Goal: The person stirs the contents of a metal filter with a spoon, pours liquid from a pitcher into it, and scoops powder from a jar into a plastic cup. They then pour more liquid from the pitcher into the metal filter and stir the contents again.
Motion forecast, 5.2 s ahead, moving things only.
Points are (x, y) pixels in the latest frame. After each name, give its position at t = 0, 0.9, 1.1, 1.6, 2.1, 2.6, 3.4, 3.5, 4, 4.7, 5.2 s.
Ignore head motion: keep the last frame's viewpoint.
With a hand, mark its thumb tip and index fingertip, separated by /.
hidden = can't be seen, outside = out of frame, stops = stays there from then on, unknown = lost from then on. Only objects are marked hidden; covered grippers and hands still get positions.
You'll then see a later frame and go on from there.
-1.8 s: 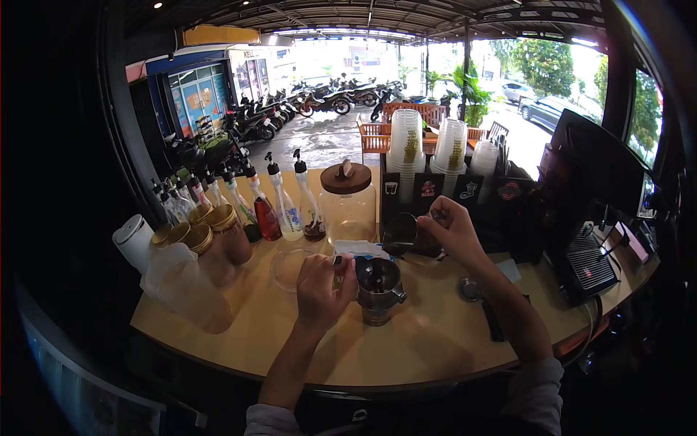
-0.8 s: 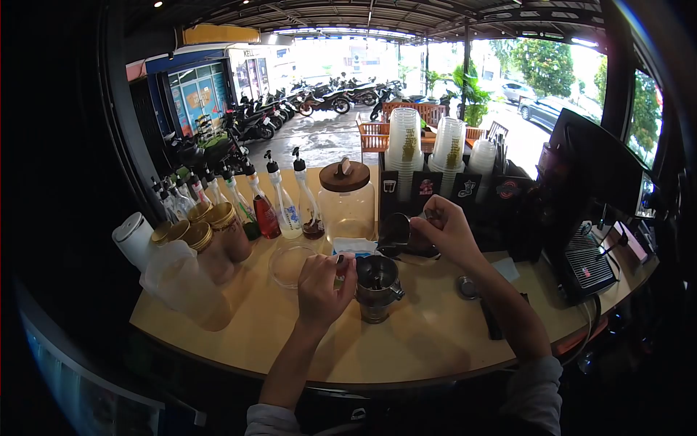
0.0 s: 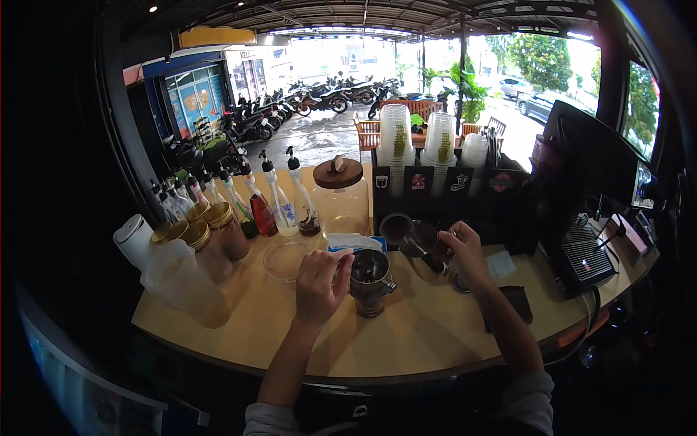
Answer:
stainless steel pitcher: (426, 245) (423, 279) stops
metal spoon: (355, 259) (363, 297) stops
clear plastic powder jar with red label: (286, 268) (286, 268) (286, 268) (298, 268) (279, 307) (259, 326) (251, 340) (251, 340) (251, 339) (258, 318) (274, 306)
white plastic spoon: hidden hidden hidden hidden (281, 326) (232, 364) hidden hidden hidden (228, 366) (264, 332)
left hand: (348, 256)/(349, 249) (361, 292)/(367, 278) (359, 292)/(365, 275) (328, 283)/(269, 273) (298, 332)/(245, 310) (261, 357)/(208, 334) (253, 361)/(203, 341) (250, 359)/(203, 342) (230, 358)/(206, 340) (255, 350)/(207, 318) (265, 342)/(220, 305)
right hand: (440, 229)/(448, 235) (442, 269)/(442, 273) (443, 267)/(445, 264) (377, 331)/(376, 320) (312, 374)/(308, 368) (238, 370)/(236, 362) (236, 378)/(231, 367) (237, 374)/(232, 365) (232, 372)/(231, 370) (243, 360)/(235, 354) (294, 327)/(284, 326)

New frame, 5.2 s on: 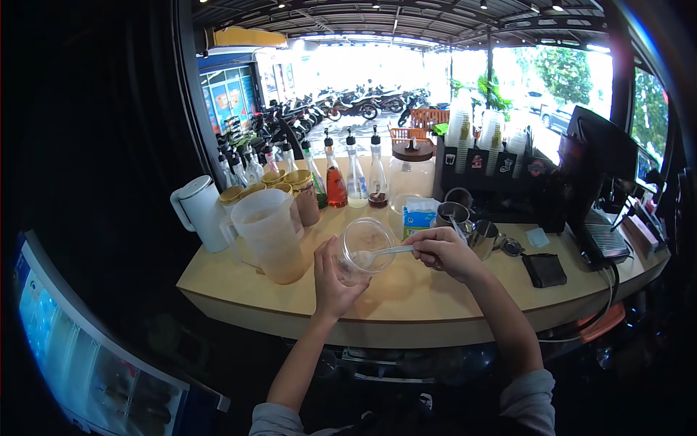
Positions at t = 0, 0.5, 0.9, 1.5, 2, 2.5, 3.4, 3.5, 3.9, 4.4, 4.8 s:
clear plastic powder jar with red label: (365, 252) (383, 248) (391, 227) (399, 224) (399, 225) (400, 224) (402, 222) (404, 221) (387, 236) (382, 226) (382, 226)
white plastic spoon: (384, 252) (410, 233) (445, 193) (482, 200) (484, 211) (484, 210) (479, 197) (463, 183) (401, 197) hidden hidden
left hand: (368, 275)/(335, 234) (388, 273)/(355, 231) (406, 250)/(371, 215) (420, 242)/(386, 215) (420, 243)/(387, 216) unknown
right hand: (416, 242)/(404, 244) (442, 227)/(429, 226) (481, 189)/(469, 188) (509, 201)/(501, 199) (509, 213)/(502, 209) (510, 217)/(505, 209) (505, 211)/(501, 199) (489, 189)/(486, 181) (410, 192)/(403, 187) (496, 211)/(495, 206) (499, 235)/(499, 244)

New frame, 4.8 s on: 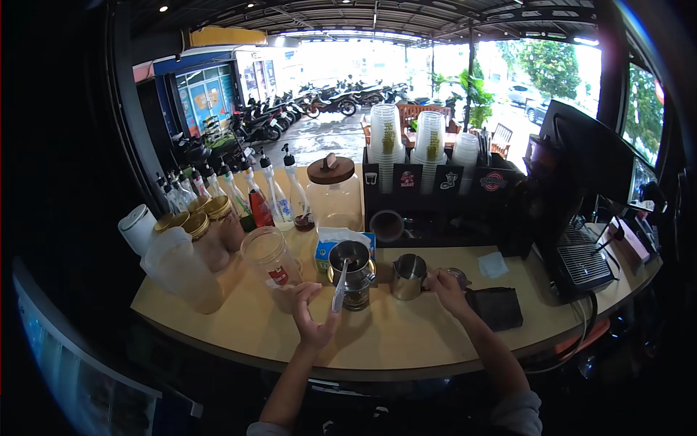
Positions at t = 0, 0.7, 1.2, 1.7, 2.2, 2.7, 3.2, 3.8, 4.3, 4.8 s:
stainless steel pitcher: (408, 277) (401, 241) (387, 233) (379, 229) (375, 231) (373, 231) (370, 228) (373, 231) (403, 244) (405, 272)
left hand: (335, 301)/(318, 286) (340, 284)/(333, 278) (335, 282)/(328, 276) (336, 283)/(330, 275) (337, 284)/(322, 262) (359, 281)/(337, 242) (359, 283)/(342, 245) unknown
right hand: (428, 272)/(429, 282) (428, 224)/(431, 236) (401, 212)/(410, 218) (389, 209)/(402, 214) (384, 212)/(400, 216) (382, 213)/(398, 216) (378, 210)/(394, 214) (381, 212)/(397, 218) (416, 227)/(425, 233) (424, 260)/(428, 265)

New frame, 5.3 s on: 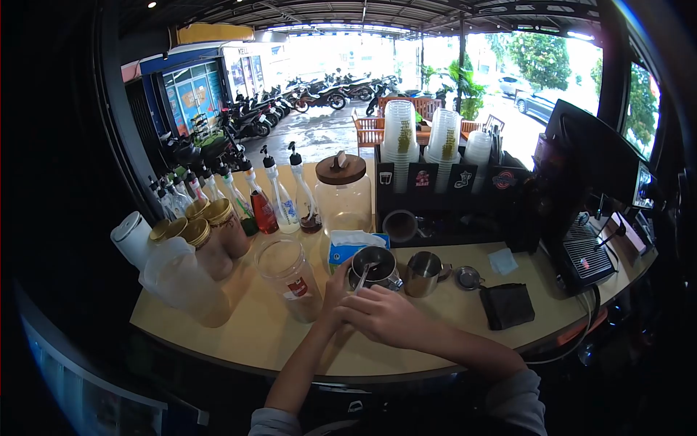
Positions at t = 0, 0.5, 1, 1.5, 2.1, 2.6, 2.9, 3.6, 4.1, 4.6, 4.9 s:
metal spoon: (362, 281) (387, 265) (388, 267) (391, 255) (393, 259) (395, 259) (400, 256) (402, 244) (403, 240) (397, 237) (398, 236)
left hand: (376, 289)/(358, 253) (384, 290)/(362, 253) (391, 287)/(363, 249) (372, 291)/(364, 239) (369, 288)/(350, 235) (378, 282)/(351, 237) (375, 284)/(361, 234) stops
right hand: (357, 318)/(343, 303) (398, 280)/(394, 272) (395, 276)/(388, 268) (414, 249)/(404, 256) (413, 249)/(402, 254) (416, 247)/(405, 253) (420, 240)/(410, 244) (420, 229)/(410, 231) (415, 224)/(408, 226) (406, 219)/(401, 221) (406, 216)/(401, 217)

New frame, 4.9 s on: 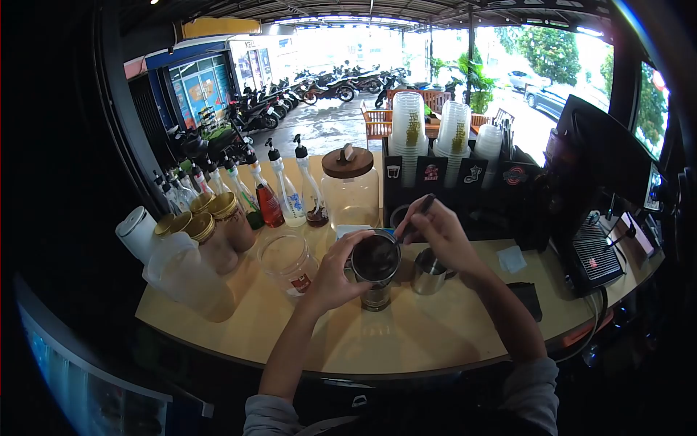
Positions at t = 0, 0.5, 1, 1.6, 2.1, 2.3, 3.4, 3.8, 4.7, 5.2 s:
stainless steel pitcher: (429, 272) (429, 272) (429, 272) (429, 272) (429, 272) (429, 272) (436, 234) (426, 228) stops
metal spoon: (405, 232) (407, 229) (408, 233) (417, 240) (397, 245) (396, 242) (361, 245) (359, 245) (363, 245) (354, 241)
metal coffee filter: (375, 258) (372, 260) (375, 268) (392, 272) stops
left hand: (376, 280)/(370, 230) (380, 278)/(362, 234) (382, 296)/(351, 244) (389, 306)/(374, 263) (390, 254)/(386, 245) (391, 250)/(385, 246) (363, 241)/(355, 237) (362, 241)/(354, 239) (364, 242)/(356, 239) (357, 240)/(349, 236)
right hand: (414, 212)/(408, 214) (427, 206)/(422, 206) (425, 215)/(421, 215) (430, 222)/(427, 221) (407, 245)/(405, 232) (440, 245)/(437, 233) (454, 211)/(460, 217) (436, 206)/(450, 212) (424, 211)/(441, 211) (424, 210)/(440, 212)

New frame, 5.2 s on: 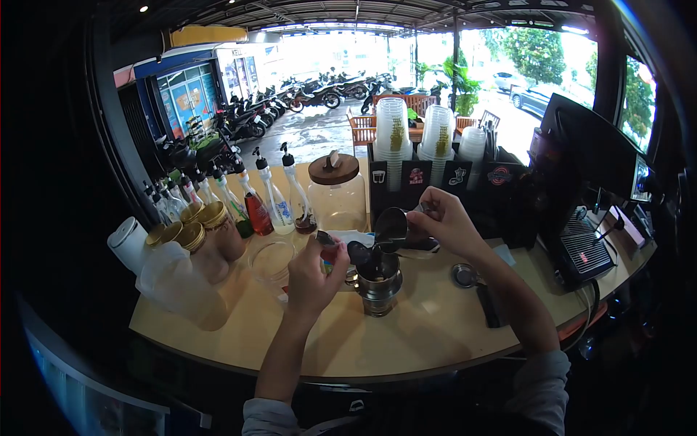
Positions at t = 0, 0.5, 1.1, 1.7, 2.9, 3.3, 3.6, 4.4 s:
stainless steel pitcher: (405, 229) (402, 228) (411, 227) (407, 237) (419, 275) (417, 283) stops
metal spoon: (341, 245) (336, 246) (340, 249) (342, 251) (356, 256) (397, 263) (395, 266) (392, 269)
left hand: (344, 244)/(337, 240) (339, 244)/(331, 240) (342, 246)/(335, 244) (344, 249)/(337, 246) (357, 256)/(355, 250) (384, 266)/(386, 254) (394, 283)/(365, 238) (389, 291)/(365, 250)
right hand: (409, 213)/(424, 213) (406, 211)/(423, 212) (415, 209)/(433, 209) (410, 218)/(429, 217) (438, 260)/(444, 264) (405, 275)/(403, 247) (398, 271)/(392, 262) (401, 279)/(398, 270)

